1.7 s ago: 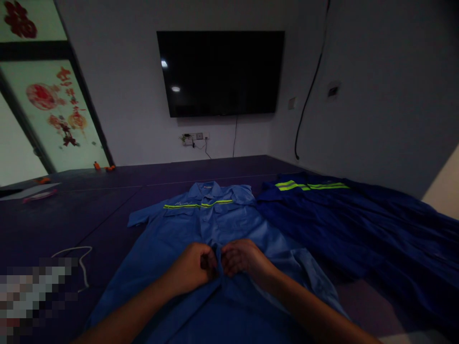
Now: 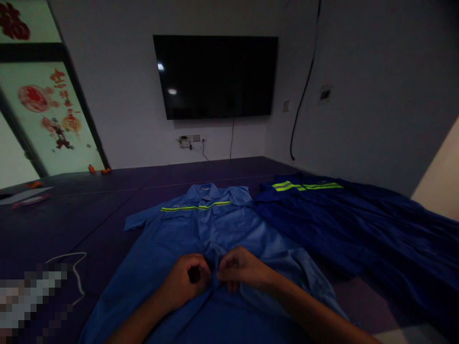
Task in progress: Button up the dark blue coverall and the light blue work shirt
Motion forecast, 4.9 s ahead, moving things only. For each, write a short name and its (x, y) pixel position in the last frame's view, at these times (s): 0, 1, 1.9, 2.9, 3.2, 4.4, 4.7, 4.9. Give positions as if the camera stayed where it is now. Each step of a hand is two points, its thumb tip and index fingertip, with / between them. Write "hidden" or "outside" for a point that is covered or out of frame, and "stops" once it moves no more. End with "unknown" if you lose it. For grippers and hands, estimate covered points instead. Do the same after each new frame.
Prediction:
left hand: (206, 282)/(208, 283) (208, 279)/(208, 284) (210, 284)/(219, 270) (202, 281)/(206, 287) (206, 282)/(204, 289) (210, 290)/(204, 294) stops
right hand: (216, 278)/(218, 282) (218, 279)/(215, 284) (213, 282)/(217, 283) (211, 282)/(218, 281) (210, 280)/(217, 280) (215, 279)/(221, 292) stops

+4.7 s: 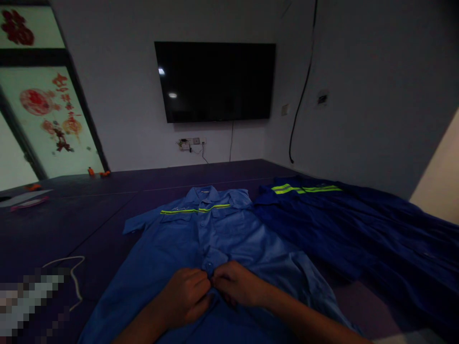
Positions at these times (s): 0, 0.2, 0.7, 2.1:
left hand: (211, 296)/(206, 301) (212, 296)/(205, 302) (213, 298)/(205, 304) (214, 313)/(211, 312)

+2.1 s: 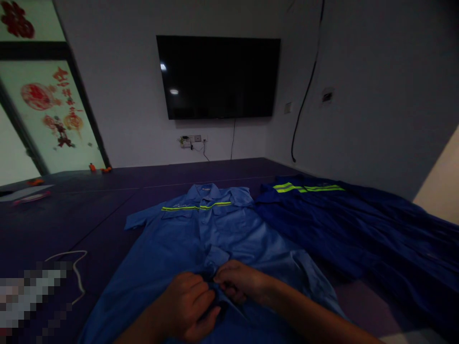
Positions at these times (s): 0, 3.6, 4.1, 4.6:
light blue work shirt: (210, 255) hidden outside (371, 227)

